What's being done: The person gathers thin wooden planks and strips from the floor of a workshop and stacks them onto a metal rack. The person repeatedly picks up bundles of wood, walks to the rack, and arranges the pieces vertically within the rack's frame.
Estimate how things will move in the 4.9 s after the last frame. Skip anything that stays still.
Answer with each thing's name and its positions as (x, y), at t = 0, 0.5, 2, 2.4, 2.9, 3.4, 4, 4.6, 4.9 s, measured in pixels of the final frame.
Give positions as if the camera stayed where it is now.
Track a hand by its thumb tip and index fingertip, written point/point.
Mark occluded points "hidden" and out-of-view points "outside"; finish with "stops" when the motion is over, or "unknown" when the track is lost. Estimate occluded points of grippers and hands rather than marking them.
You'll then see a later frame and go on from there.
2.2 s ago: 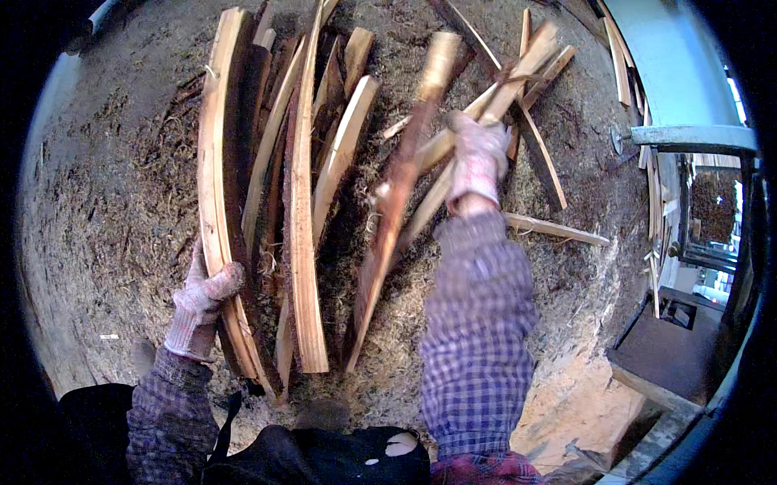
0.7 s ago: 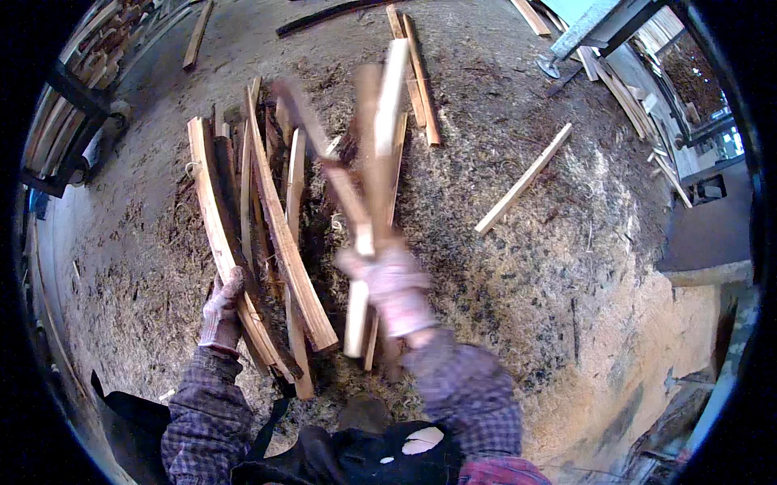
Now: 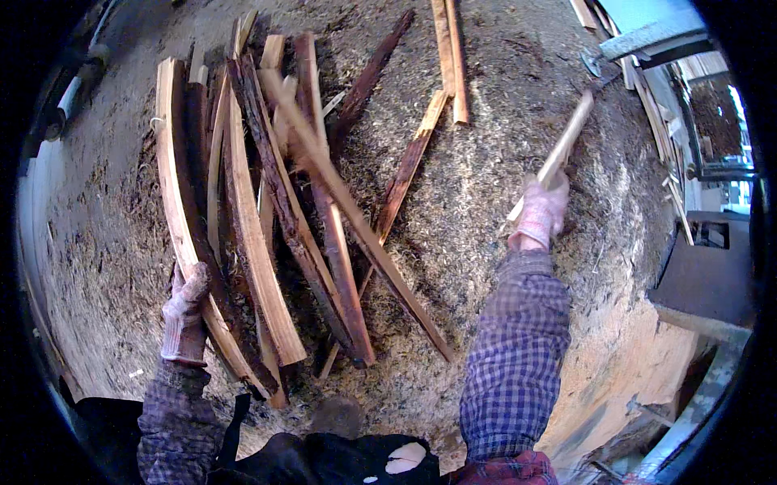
large bundle of bark-edged wood strips: (231, 218) (232, 210) (265, 215) (271, 211) (241, 226) (268, 208) (247, 214) (265, 236) (259, 258)
pale square wood strip: (552, 164) (439, 25) (335, 163) (373, 206) (278, 229) (285, 194) (256, 205) (298, 214) (297, 242)
pair of orange wood strips: (452, 55) (439, 12) (357, 148) (372, 148) (282, 171) (338, 188) (314, 194) (333, 196) (314, 229)
long orange wood strip: hidden hidden (433, 55) (433, 55) (433, 55) (433, 55) (422, 47) (386, 75) (330, 207)
dark bark-faced wood strip: hidden hidden (455, 107) (455, 107) (455, 107) (568, 152) (463, 19) (442, 49) (265, 201)
left hand: (193, 266)/(203, 260) (208, 283)/(193, 259) (246, 272)/(218, 240) (253, 277)/(236, 245) (223, 265)/(208, 238) (194, 259)/(204, 249) (200, 289)/(183, 265) (215, 271)/(196, 244) (210, 260)/(208, 239)
right hand: (526, 174)/(546, 168) (441, 70)/(472, 69) (357, 234)/(360, 228) (419, 253)/(383, 230) (284, 245)/(344, 205) (536, 165)/(548, 176) (506, 82)/(511, 56) (508, 133)/(520, 110) (372, 241)/(399, 204)

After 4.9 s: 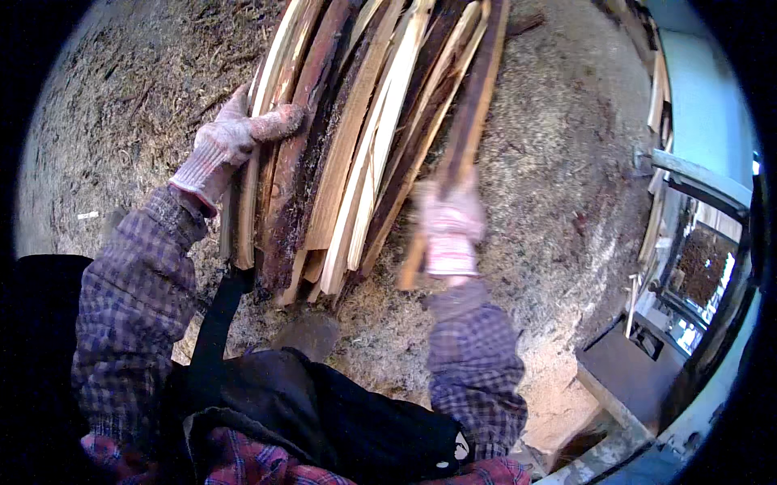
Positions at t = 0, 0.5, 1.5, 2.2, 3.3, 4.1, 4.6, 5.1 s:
large bundle of bark-edged wood strips: (340, 139) (369, 111) (304, 106) (288, 92) (302, 137) (289, 193) (147, 284) hidden
pale square wood strip: (374, 145) (390, 125) (320, 103) (299, 95) (322, 144) hidden hidden hidden
long orange wood strip: (467, 139) (477, 128) (397, 96) (371, 57) (402, 104) hidden hidden hidden
left hand: (292, 112)/(284, 91) (302, 140)/(297, 115) (203, 105)/(237, 106) (190, 115)/(216, 116) (202, 136)/(222, 144) (206, 193)/(223, 195) (76, 348)/(97, 340) unknown
right hand: (435, 182)/(470, 166) (471, 201)/(457, 164) (356, 162)/(329, 143) (345, 133)/(323, 111) (343, 196)/(360, 171) (369, 159)/(370, 152) (193, 451)/(197, 376) unknown

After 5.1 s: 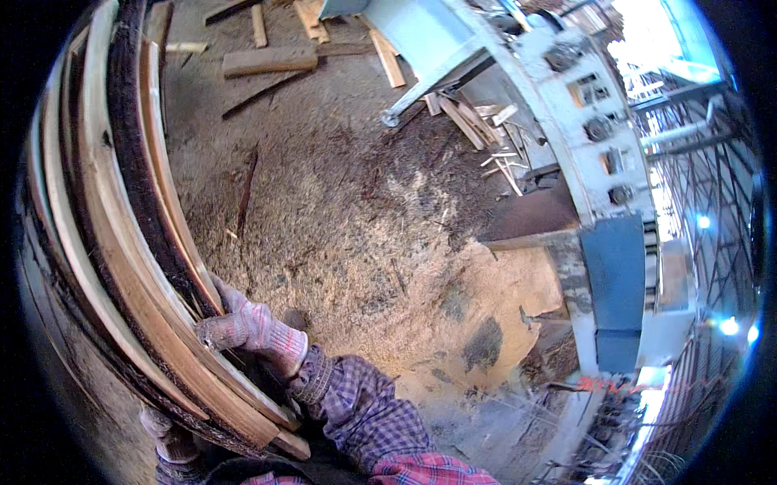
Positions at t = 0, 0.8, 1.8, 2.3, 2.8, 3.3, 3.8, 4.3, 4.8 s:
left hand: (147, 395)/(155, 369) (119, 453)/(119, 432) unknown
right hand: (194, 333)/(193, 272) (131, 443)/(108, 352) unknown

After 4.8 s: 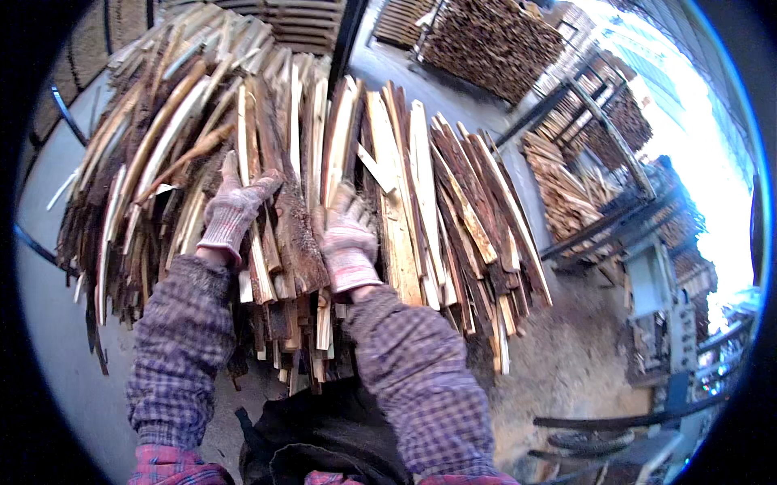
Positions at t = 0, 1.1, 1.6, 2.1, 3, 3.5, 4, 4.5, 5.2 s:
left hand: (256, 176)/(241, 159) (292, 239)/(303, 207) (417, 453)/(436, 444) (403, 465)/(425, 458) outside (406, 484)/(417, 481) (490, 411)/(492, 403) (540, 417)/(545, 408) (502, 353)/(495, 344)
right hand: (314, 207)/(350, 189) outside outside outside outside (296, 484)/(288, 483) outside (515, 483)/outside (553, 472)/(552, 482)

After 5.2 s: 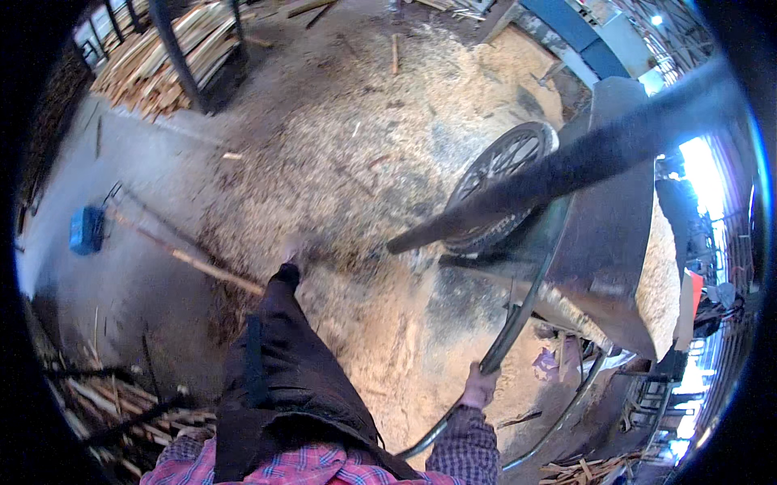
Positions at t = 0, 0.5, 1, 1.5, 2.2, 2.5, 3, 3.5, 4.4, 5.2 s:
pale strip with a pointed tip: (395, 53) (395, 53) (395, 53) (395, 53) (395, 53) (395, 53) (395, 53) (379, 52) (358, 16) (400, 0)
long dark bark strip: hidden hidden hidden hidden hidden (360, 12) (360, 12) (360, 12) (361, 16) (402, 3)
thin reddish bark strip: hidden hidden hidden hidden hidden (390, 6) (390, 6) (390, 5) (444, 10) (422, 14)
left hand: (211, 391)/(203, 387) (321, 61)/(316, 52) (294, 66)/(287, 68) (365, 21)/(358, 19) (422, 30)/(412, 38) (436, 8)/(434, 16) (411, 42)/(396, 48) (386, 57)/(379, 55) (360, 27)/(354, 27) (397, 6)/(392, 3)
right hand: (476, 364)/(496, 366) (414, 363)/(429, 366) (437, 153)/(444, 167) (452, 66)/(458, 80) (474, 41)/(478, 52) (479, 18)/(482, 26) (443, 15)/(444, 14) (386, 13)/(391, 8) (456, 15)/(456, 10) (431, 22)/(431, 22)

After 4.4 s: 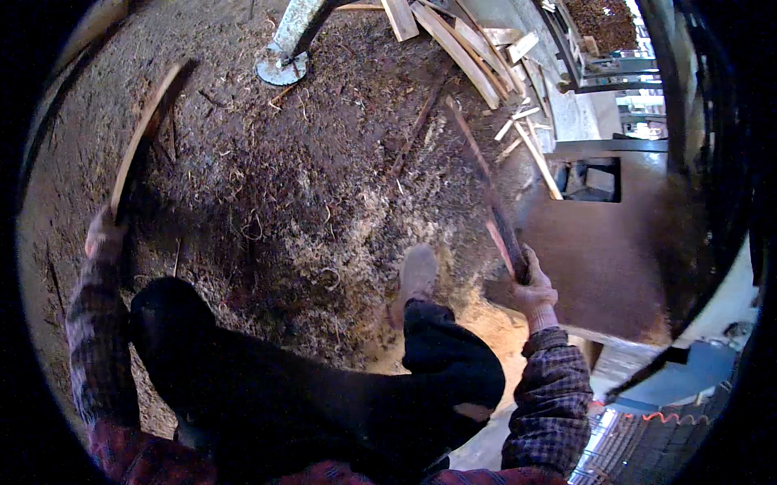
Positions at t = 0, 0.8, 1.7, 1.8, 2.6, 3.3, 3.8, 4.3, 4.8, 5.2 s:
pale strip with a pointed tip: (136, 139) (307, 92) hidden hidden hidden hidden hidden hidden hidden hidden
long dark bark strip: (151, 136) (323, 104) (358, 100) (359, 100) (366, 90) (344, 95) (334, 96) (368, 93) (319, 96) (341, 101)
thin reddish bark strip: (488, 194) (420, 126) hidden hidden hidden hidden hidden hidden hidden hidden
thin dark bark stick: (419, 124) (431, 112) hidden hidden hidden hidden hidden hidden hidden hidden
pale wood slat: (539, 160) (539, 160) (539, 160) (539, 160) (529, 156) (558, 137) (532, 172) (538, 137) (514, 170) (500, 154)
thin pale wood stick: hidden (532, 128) (532, 128) (532, 128) (532, 128) (532, 128) (525, 131) (527, 122) (548, 131) (526, 122)
left hand: (120, 225)/(108, 213) (222, 193)/(208, 159) (351, 119)/(344, 123) (346, 121)/(340, 124) (356, 115)/(348, 116) (339, 120)/(330, 120) (321, 122)/(323, 121) (363, 116)/(346, 115) (309, 116)/(306, 126) (338, 121)/(327, 124)
right hand: (507, 270)/(523, 239) (422, 180)/(425, 172) (469, 129)/(482, 119) (488, 140)/(504, 128) (533, 168)/(536, 167) (551, 124)/(554, 125) (529, 167)/(537, 169) (521, 152)/(532, 153) (504, 156)/(519, 168) (490, 142)/(507, 149)

